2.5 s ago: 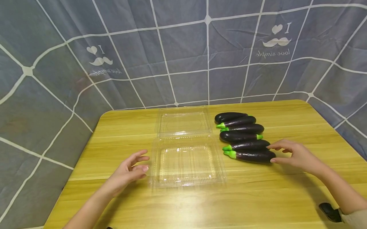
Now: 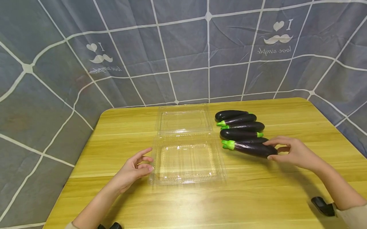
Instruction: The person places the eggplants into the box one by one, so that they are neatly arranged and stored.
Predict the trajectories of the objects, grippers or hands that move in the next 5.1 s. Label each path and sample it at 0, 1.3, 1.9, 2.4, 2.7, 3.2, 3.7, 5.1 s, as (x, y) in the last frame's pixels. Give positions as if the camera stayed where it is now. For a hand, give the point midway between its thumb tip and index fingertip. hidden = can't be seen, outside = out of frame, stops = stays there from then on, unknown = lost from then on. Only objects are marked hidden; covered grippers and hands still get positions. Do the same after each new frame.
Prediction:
dark purple eggplant: (252, 149) (206, 141) (190, 144) (187, 146) (186, 146) (186, 146) (186, 147) (188, 148)
right hand: (265, 152) (219, 141) (200, 143) (196, 145) (194, 145) (193, 145) (194, 147) (208, 140)

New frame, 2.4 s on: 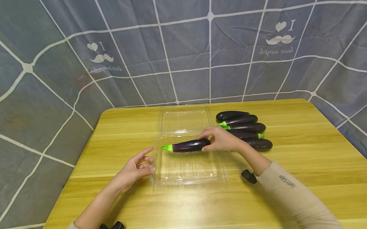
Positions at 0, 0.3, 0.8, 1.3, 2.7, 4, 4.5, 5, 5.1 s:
right hand: (197, 145) (196, 146) (194, 146) (195, 148) (209, 141) (262, 141) stops

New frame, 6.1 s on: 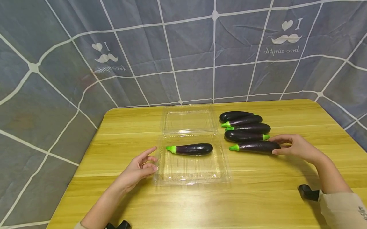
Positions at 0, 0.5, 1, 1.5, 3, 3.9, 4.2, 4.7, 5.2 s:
dark purple eggplant: (257, 147) (256, 141) (251, 137) (240, 138) (196, 154) (192, 157) stops
right hand: (269, 146) (271, 143) (267, 139) (255, 140) (209, 153) (201, 156) stops

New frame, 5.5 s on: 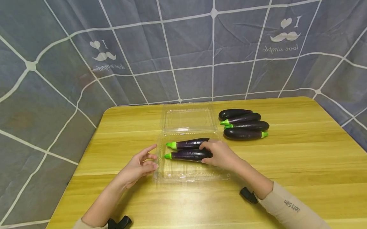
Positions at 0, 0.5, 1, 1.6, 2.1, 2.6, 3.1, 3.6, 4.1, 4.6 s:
right hand: (199, 157) (198, 155) (203, 152) (222, 142) (237, 136) (248, 133) (249, 133) (247, 135) (243, 138) (242, 139)

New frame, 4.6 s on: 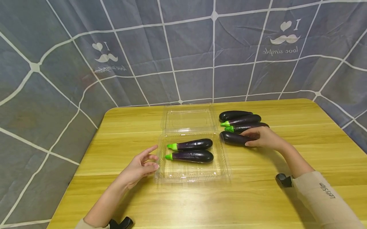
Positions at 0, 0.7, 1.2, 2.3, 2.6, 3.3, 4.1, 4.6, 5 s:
dark purple eggplant: (240, 140) (240, 137) (241, 133) (223, 135) (218, 139) (203, 150) (190, 161) (186, 167) (185, 170)
right hand: (242, 140) (243, 139) (245, 135) (230, 137) (224, 141) (209, 150) (195, 161) (189, 168) (189, 170)

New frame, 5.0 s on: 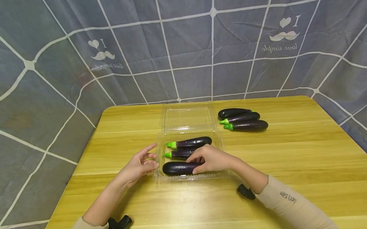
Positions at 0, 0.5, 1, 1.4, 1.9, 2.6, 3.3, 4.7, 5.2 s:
right hand: (188, 169) (186, 170) (188, 171) (189, 171) (191, 169) (203, 157) (218, 149) (249, 138) (257, 127)

